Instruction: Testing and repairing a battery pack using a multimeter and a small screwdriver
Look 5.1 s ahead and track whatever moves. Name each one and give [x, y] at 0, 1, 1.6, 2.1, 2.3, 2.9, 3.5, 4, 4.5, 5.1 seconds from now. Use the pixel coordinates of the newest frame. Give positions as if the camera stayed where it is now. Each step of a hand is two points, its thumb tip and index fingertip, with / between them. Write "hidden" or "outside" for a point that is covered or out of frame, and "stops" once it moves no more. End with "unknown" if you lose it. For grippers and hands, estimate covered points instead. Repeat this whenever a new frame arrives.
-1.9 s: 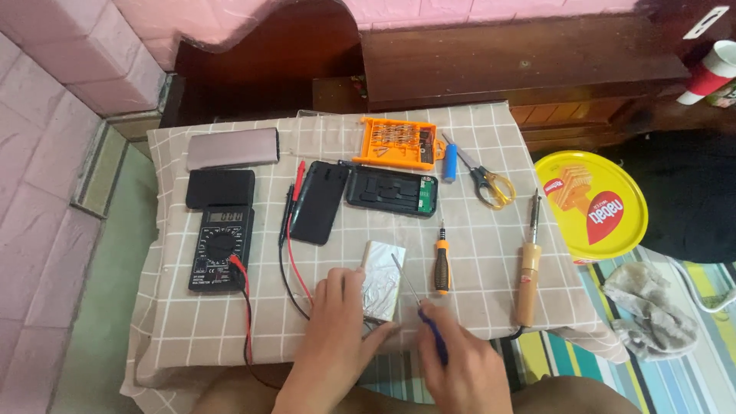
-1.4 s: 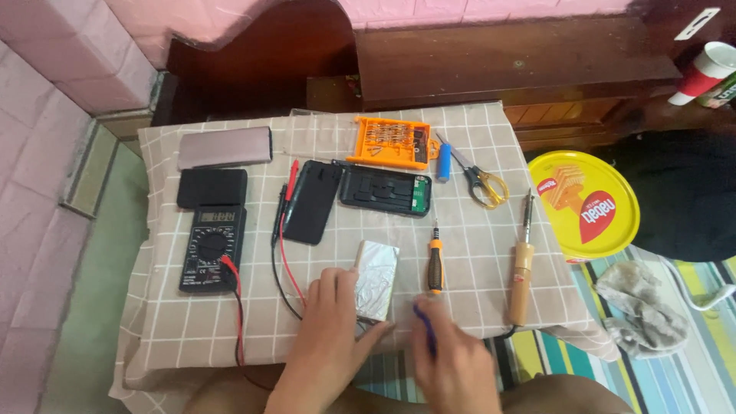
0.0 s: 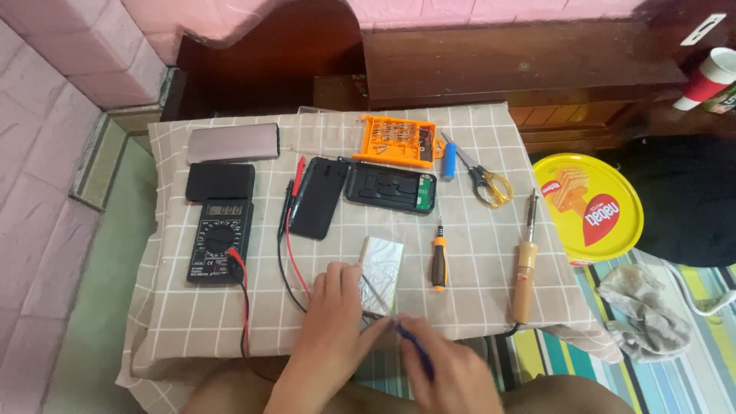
blue-handled screwdriver: [401, 330] [400, 309] [405, 316] [409, 299] [399, 312] [407, 330] [415, 314] [416, 306] [416, 317] [405, 334]
left hand: [391, 318]/[364, 271] [388, 321]/[363, 281] [388, 319]/[363, 280] [390, 322]/[365, 282] [392, 318]/[364, 280] [399, 322]/[362, 243] stops
right hand: [413, 349]/[408, 319] [414, 337]/[410, 298] [416, 339]/[413, 301] [413, 325]/[412, 290] [412, 333]/[409, 298] [420, 350]/[415, 317] [426, 334]/[423, 299] [425, 329]/[420, 295] [423, 344]/[417, 309] [421, 349]/[414, 317]

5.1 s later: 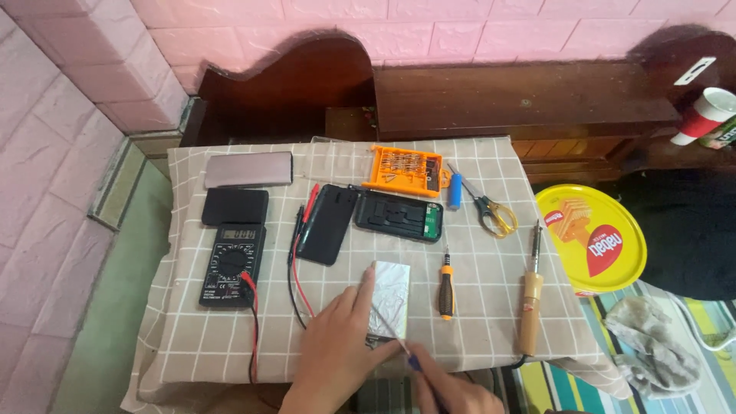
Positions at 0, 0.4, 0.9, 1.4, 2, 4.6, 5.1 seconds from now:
blue-handled screwdriver: [413, 361] [434, 348] [426, 346] [424, 352] [423, 354] [416, 360] [423, 359]

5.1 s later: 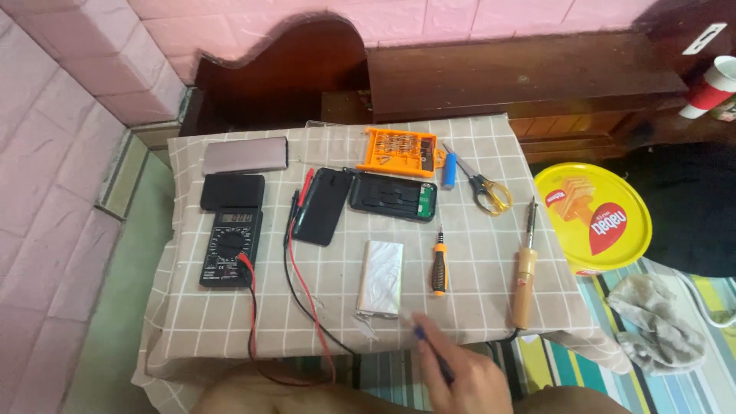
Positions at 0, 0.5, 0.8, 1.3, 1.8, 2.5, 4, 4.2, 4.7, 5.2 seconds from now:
blue-handled screwdriver: [419, 331] [411, 329] [422, 318] [422, 331] [426, 326] [408, 331] [413, 309] [417, 302] [417, 312] [445, 327]
right hand: [422, 353]/[417, 321] [418, 351]/[413, 316] [425, 344]/[419, 309] [431, 353]/[424, 319] [432, 347]/[426, 313] [423, 348]/[417, 319] [426, 325]/[418, 295] [425, 320]/[417, 292] [423, 329]/[417, 298] [417, 317]/[438, 338]

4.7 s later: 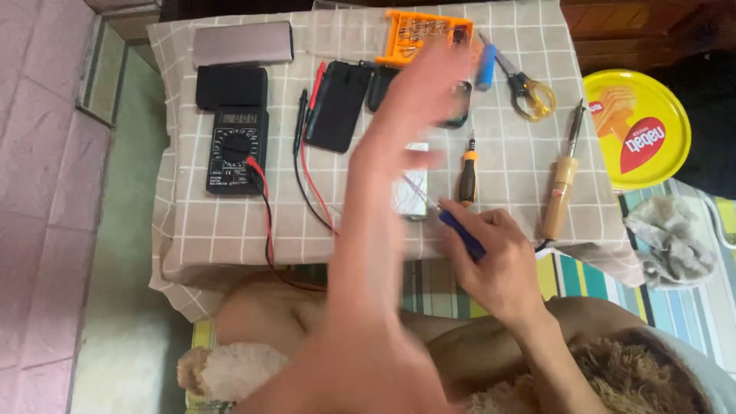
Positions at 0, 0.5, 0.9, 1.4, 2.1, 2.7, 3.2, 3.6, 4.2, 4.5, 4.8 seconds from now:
blue-handled screwdriver: [444, 215] [475, 230] [468, 212] [458, 189] [463, 192] [452, 202] [457, 199] [452, 208] [469, 213] [459, 207] [461, 204]
left hand: [462, 232]/[407, 94] [417, 228]/[372, 115] [402, 201]/[366, 64] [410, 204]/[398, 111] [433, 195]/[392, 114] [430, 197]/[392, 115] [435, 203]/[389, 119] [437, 204]/[392, 120] [439, 219]/[392, 128] [437, 214]/[390, 124] [434, 212]/[390, 123]
right hand: [449, 232]/[445, 200] [445, 220]/[466, 241] [463, 218]/[466, 213] [460, 209]/[454, 176] [463, 216]/[457, 183] [461, 219]/[456, 185] [464, 218]/[461, 188] [462, 221]/[455, 192] [467, 232]/[456, 204] [460, 227]/[449, 199] [463, 221]/[451, 191]

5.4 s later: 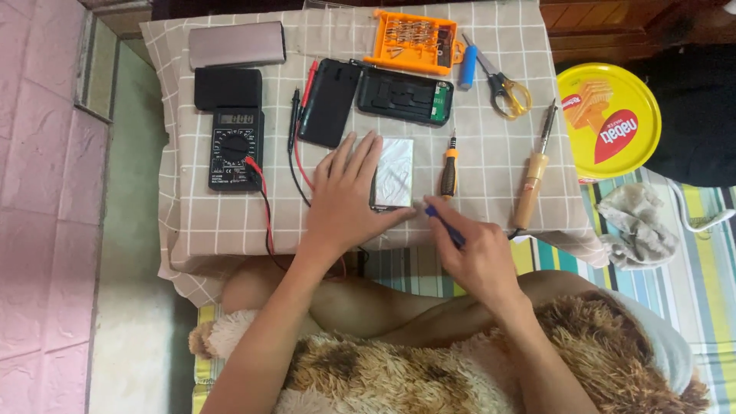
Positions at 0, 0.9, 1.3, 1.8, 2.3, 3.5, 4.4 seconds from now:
blue-handled screwdriver: [431, 210] [430, 214] [421, 216] [419, 215] [424, 212] [418, 226] [436, 217]
right hand: [433, 229]/[422, 205] [430, 229]/[423, 205] [430, 229]/[424, 207] [427, 227]/[422, 205] [428, 227]/[422, 204] [429, 236]/[427, 205] [435, 240]/[435, 213]

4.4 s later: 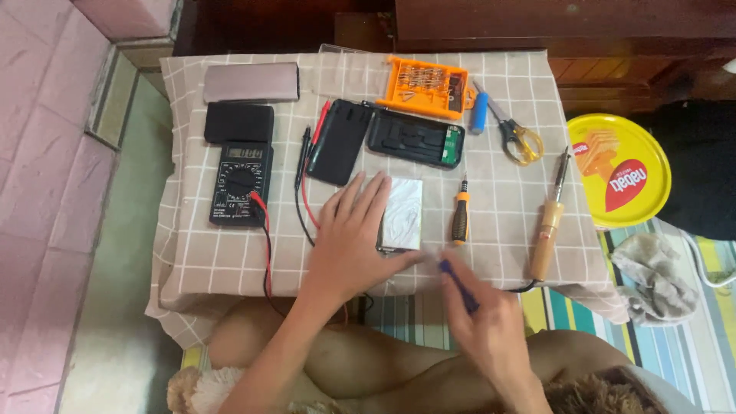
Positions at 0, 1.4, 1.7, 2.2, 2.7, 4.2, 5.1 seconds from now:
blue-handled screwdriver: [444, 266] [435, 270] [431, 272] [433, 271] [431, 266] [427, 276] [426, 281]

